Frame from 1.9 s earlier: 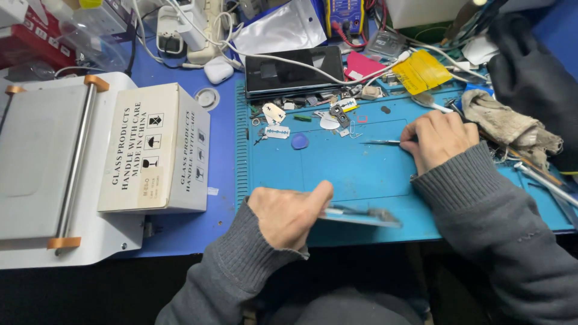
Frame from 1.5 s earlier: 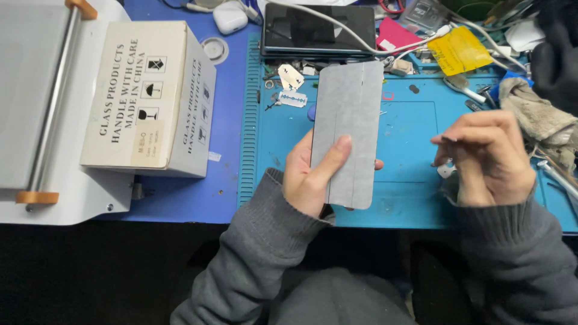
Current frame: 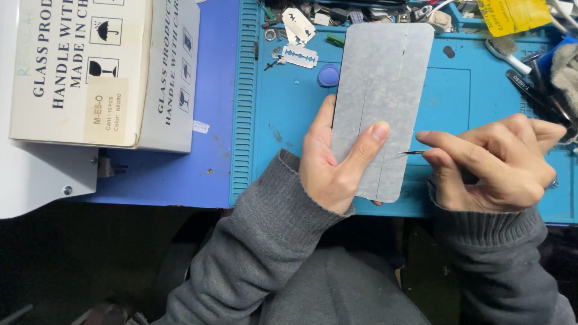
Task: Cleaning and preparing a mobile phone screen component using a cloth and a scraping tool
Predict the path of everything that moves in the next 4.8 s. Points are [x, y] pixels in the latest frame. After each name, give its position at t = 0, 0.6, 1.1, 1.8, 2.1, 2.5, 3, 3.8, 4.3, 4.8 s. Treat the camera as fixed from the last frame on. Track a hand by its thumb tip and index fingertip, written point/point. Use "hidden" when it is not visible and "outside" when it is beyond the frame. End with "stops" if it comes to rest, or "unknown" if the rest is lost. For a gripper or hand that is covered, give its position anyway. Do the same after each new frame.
grey phone screen panel: [381, 112] [381, 114] [364, 107] [350, 100] [363, 101] [388, 120] [403, 148] [426, 162] stops
metal scalpel: [438, 153] [440, 149] [434, 160] [392, 224] [503, 104] [543, 109] stops
left hand: [382, 125]/[376, 104] [384, 126]/[377, 108] [372, 121]/[364, 106] [355, 111]/[353, 104] [364, 118]/[358, 104] [385, 144]/[375, 113] [398, 177]/[384, 141] [407, 193]/[388, 174] [407, 193]/[386, 175] [405, 191]/[382, 172]
right hand: [423, 148]/[424, 130] [434, 140]/[430, 126] [427, 150]/[420, 135] [406, 203]/[399, 190] [515, 109]/[481, 90] [416, 191]/[419, 169] [430, 203]/[408, 202] [537, 109]/[496, 114] [487, 130]/[472, 127] [476, 136]/[466, 123]

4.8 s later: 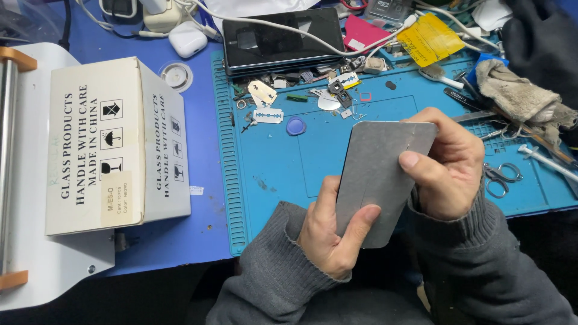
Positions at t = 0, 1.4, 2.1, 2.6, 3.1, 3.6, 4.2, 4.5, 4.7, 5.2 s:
grey phone screen panel: [381, 182] [363, 174] [380, 180] [377, 197] [388, 198] [379, 198] [347, 188] [346, 208] [351, 220] [350, 227]
metal scalpel: [470, 117] [470, 117] [470, 117] [470, 117] [470, 117] [470, 117] [470, 117] [470, 117] [430, 128] [398, 140]
left hand: [374, 210]/[354, 196] [360, 194]/[353, 174] [377, 199]/[356, 187] [387, 172]/[381, 160] [381, 172]/[373, 168] [363, 170]/[354, 170] [349, 180]/[315, 168] [360, 171]/[333, 150] [360, 170]/[341, 152] [355, 169]/[340, 155]
right hand: [413, 154]/[407, 143] [390, 165]/[402, 99] [412, 142]/[432, 121] [411, 166]/[417, 154] [425, 163]/[412, 160] [402, 162]/[399, 164] [485, 123]/[488, 105] [452, 122]/[441, 108] [436, 128]/[424, 116] [398, 144]/[377, 139]

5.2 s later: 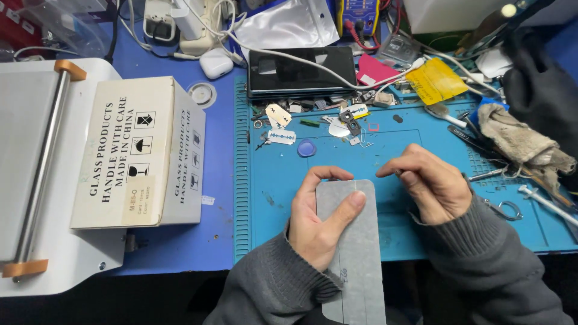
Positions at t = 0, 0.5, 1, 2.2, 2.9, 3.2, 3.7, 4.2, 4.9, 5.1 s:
grey phone screen panel: [352, 251] [356, 262] [357, 263] [348, 260] [351, 259] [355, 262] [349, 260] [355, 264] stops
metal scalpel: [402, 172] [398, 184] [393, 186] [389, 204] [389, 195] [399, 185] [388, 206] [391, 198] [393, 199] [396, 203]
left hand: [360, 195]/[347, 181] [374, 209]/[368, 195] [372, 205]/[371, 198] [352, 193]/[351, 190] [360, 194]/[358, 192] [364, 197]/[363, 196] [357, 196]/[356, 193] [368, 200]/[367, 199] [368, 200]/[369, 198] [364, 197]/[363, 197]
right hand: [402, 175]/[383, 169] [396, 183]/[390, 194] [390, 185]/[384, 193] [392, 199]/[384, 206] [391, 193]/[382, 196] [406, 180]/[392, 186] [394, 200]/[385, 201] [395, 193]/[388, 190] [395, 193]/[392, 186] [397, 196]/[393, 193]

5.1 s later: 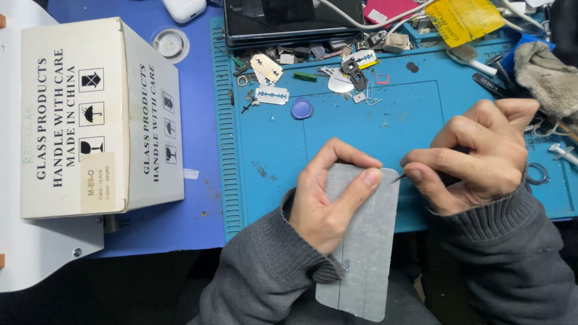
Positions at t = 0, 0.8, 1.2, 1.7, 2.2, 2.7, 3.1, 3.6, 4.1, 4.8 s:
grey phone screen panel: [358, 241] [358, 226] [372, 240] [372, 244] [346, 186] [334, 184] stops
metal scalpel: [409, 174] [469, 122] [474, 124] stops
beige cleaning cloth: [548, 79] [548, 79] [548, 79] [548, 79] [548, 79] [528, 79] [470, 166] [382, 298] [388, 302] [435, 283]
left hand: [371, 168]/[369, 166] [374, 182]/[345, 138] [402, 208]/[368, 151] [401, 212]/[368, 151] [340, 198]/[333, 153] [305, 164]/[299, 145] [322, 280]/[317, 244] [376, 315]/[373, 301] outside/[379, 314] [426, 302]/[418, 296]
right hand: [411, 165]/[403, 159] [489, 103]/[461, 93] [417, 168]/[411, 179] [413, 172]/[409, 186] [438, 165]/[426, 173] [523, 76]/[539, 63] unknown

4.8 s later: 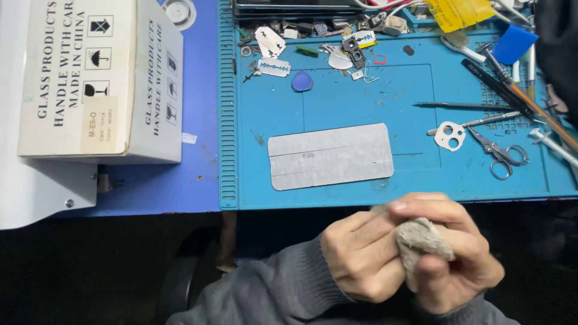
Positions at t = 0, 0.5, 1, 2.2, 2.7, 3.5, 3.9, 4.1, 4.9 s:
beige cleaning cloth: [423, 246] [409, 174] [409, 175] [393, 165] [380, 171] [372, 171] [379, 126] [367, 129] [361, 131]
left hand: [414, 249]/[406, 251] [367, 182]/[360, 127] [376, 178]/[367, 141] [370, 174]/[365, 145] [373, 180]/[364, 141] [350, 183]/[329, 116] [345, 179]/[330, 126] [344, 178]/[332, 126] [337, 178]/[326, 127]
right hand: [426, 271]/[415, 229] [410, 186]/[398, 162] [418, 196]/[401, 168] [401, 185]/[387, 154] [393, 197]/[374, 161] [394, 210]/[367, 172] [385, 185]/[371, 145] [379, 180]/[363, 139] [375, 208]/[355, 152]

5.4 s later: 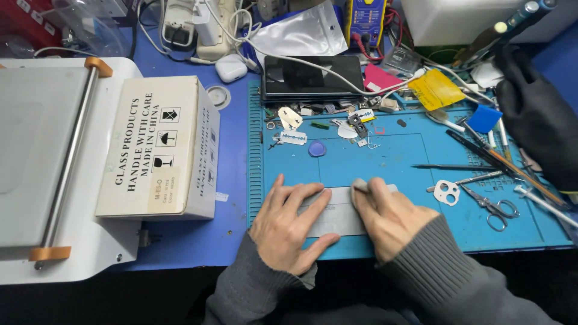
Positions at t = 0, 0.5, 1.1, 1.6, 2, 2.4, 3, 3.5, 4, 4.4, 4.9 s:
beige cleaning cloth: [361, 187] [352, 188] [349, 225] [347, 225] [351, 188] [337, 217] [350, 193] [353, 198] [340, 201] [316, 201] [317, 197]
left hand: [340, 235]/[330, 193] [337, 234]/[329, 194] [331, 237]/[305, 171] [326, 235]/[305, 178] [324, 232]/[309, 178] [323, 237]/[314, 188] [323, 235]/[318, 190] [321, 232]/[321, 191] [301, 240]/[309, 189] [290, 251]/[303, 190] [293, 249]/[303, 192]
right hand: [375, 233]/[358, 203] [363, 232]/[349, 206] [360, 244]/[345, 218] [359, 243]/[344, 216] [361, 230]/[349, 204] [350, 234]/[342, 209] [356, 233]/[341, 207] [356, 237]/[341, 207] [346, 239]/[331, 211] [338, 239]/[319, 203] [332, 227]/[318, 200]

